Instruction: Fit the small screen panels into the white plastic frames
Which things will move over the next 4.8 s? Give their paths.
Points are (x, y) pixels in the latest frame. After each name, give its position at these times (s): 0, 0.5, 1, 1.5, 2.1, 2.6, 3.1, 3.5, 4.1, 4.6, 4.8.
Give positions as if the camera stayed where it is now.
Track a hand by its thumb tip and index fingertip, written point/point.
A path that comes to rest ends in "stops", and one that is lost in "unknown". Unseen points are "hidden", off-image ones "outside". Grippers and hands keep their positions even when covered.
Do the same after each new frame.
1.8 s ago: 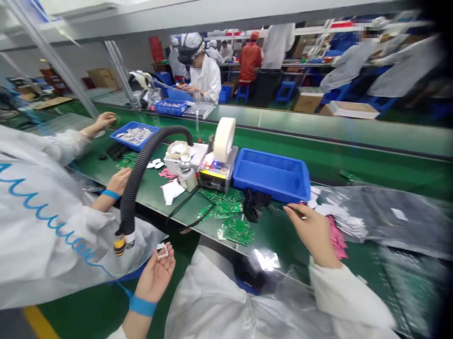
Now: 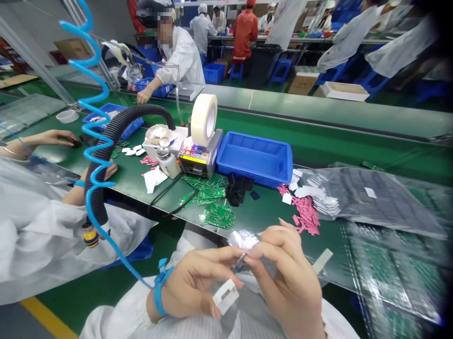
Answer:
white plastic frame: (226, 297) (229, 277) (225, 268) (214, 238) (212, 254) (226, 274) (226, 266) (214, 242) (215, 233) (228, 240) (229, 246)
small dark screen panel: (239, 263) (239, 248) (235, 246) (227, 228) (235, 246) (239, 247) (234, 241) (229, 230) (234, 230) (229, 242) (229, 248)
left hand: (221, 323)/(245, 284) (229, 289)/(247, 266) (222, 269)/(239, 259) (209, 233)/(223, 232) (204, 242)/(224, 251) (221, 280)/(240, 268) (221, 271)/(240, 262) (208, 232)/(225, 239) (207, 219)/(227, 228) (220, 230)/(239, 233) (222, 239)/(240, 246)
right hand: (253, 249)/(250, 258) (249, 241)/(248, 249) (244, 241)/(243, 250) (239, 233)/(237, 222) (245, 262)/(236, 237) (247, 233)/(246, 243) (241, 230)/(241, 239) (245, 247)/(245, 256) (242, 236)/(239, 217) (236, 247)/(239, 233) (231, 256)/(233, 242)

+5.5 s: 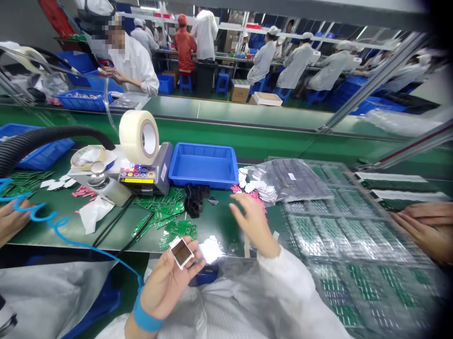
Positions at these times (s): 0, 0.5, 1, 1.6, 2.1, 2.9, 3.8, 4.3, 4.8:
white plastic frame: (182, 253) (184, 250) (172, 274) (175, 261) (171, 272) (180, 250) (190, 251) (183, 253) (169, 250)
small dark screen panel: (182, 253) (184, 250) (172, 274) (175, 261) (171, 272) (176, 255) hidden hidden hidden
white backing sheet: (231, 198) (234, 197) (173, 249) (176, 245) (182, 257) (169, 252) (187, 248) (175, 252) (157, 252)
pink connector strip: hidden hidden hidden hidden hidden hidden (238, 198) (217, 218) (173, 261)
left hand: (171, 248)/(184, 238) (174, 247)/(187, 238) (161, 276)/(186, 261) (166, 258)/(182, 247) (160, 265)/(184, 258) (178, 257)/(183, 238) (183, 243)/(197, 240) (174, 249)/(189, 239) (163, 248)/(175, 238)
right hand: (228, 207)/(226, 197) (236, 196)/(236, 197) (185, 243)/(184, 232) (197, 241)/(192, 246) (197, 251)/(183, 244) (184, 251)/(178, 249) (239, 196)/(237, 197) (211, 235)/(207, 243) (180, 255)/(176, 258)

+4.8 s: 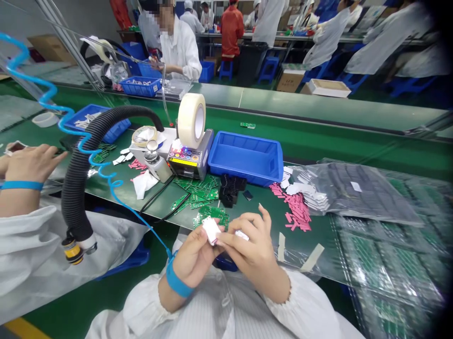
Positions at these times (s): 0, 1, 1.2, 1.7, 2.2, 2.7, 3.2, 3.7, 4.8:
white plastic frame: (212, 232) (179, 265) (113, 245) (103, 255) (140, 242) (191, 239) (192, 237) (183, 238) (192, 238)
small dark screen panel: hidden hidden (113, 245) (103, 255) (140, 242) (191, 240) (192, 238) (183, 238) hidden
white backing sheet: (211, 230) hidden hidden hidden hidden hidden hidden hidden (192, 237)
pink connector strip: (216, 242) (181, 267) hidden hidden hidden hidden hidden hidden (193, 246)
left hand: (208, 228)/(217, 222) (176, 277)/(185, 260) (115, 251)/(114, 237) (98, 258)/(100, 247) (138, 243)/(136, 235) (183, 242)/(194, 228) (187, 240)/(193, 223) (180, 236)/(184, 233) (189, 231)/(193, 229)
right hand: (223, 239)/(219, 240) (178, 279)/(182, 267) (190, 184)/(189, 187) (192, 168)/(192, 169) (165, 255)/(173, 258) (197, 238)/(199, 248) (198, 227)/(200, 238) (179, 273)/(175, 240) (211, 216)/(213, 212)

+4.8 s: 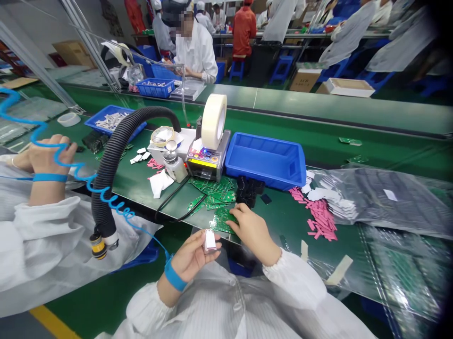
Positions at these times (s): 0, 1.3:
green circuit board: (228, 218) (222, 237)
left hand: (207, 234)/(211, 232) (222, 242)/(230, 227)
right hand: (228, 219)/(230, 215) (248, 271)/(235, 259)

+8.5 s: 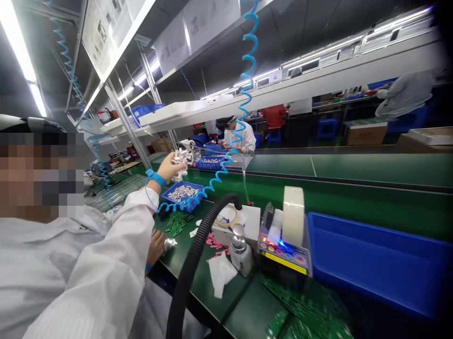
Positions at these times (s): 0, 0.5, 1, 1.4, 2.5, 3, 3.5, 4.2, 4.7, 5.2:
bunch of white plastic frames: hidden (330, 232) outside outside outside stops

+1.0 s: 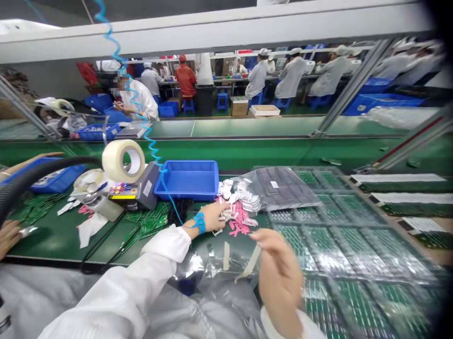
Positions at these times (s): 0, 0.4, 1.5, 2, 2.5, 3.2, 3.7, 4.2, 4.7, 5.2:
bunch of white plastic frames: (226, 209) (224, 219) (206, 214) stops
white plastic frame: hidden hidden (99, 282) (90, 299) (27, 325) (38, 324) (84, 307) (132, 280) (140, 281) (125, 256)
small dark screen panel: hidden hidden hidden hidden hidden outside (115, 281) (152, 259) (157, 261) (139, 243)
left hand: (225, 223)/(230, 211) (222, 218)/(229, 200) (88, 271)/(114, 268) (93, 284)/(103, 286) (23, 327)/(22, 324) (37, 312)/(52, 306) (67, 309)/(110, 296) (121, 290)/(149, 271) (131, 296)/(156, 271) (117, 254)/(137, 249)
right hand: (256, 253)/(254, 241) (246, 228)/(242, 226) (191, 213)/(196, 211) unknown

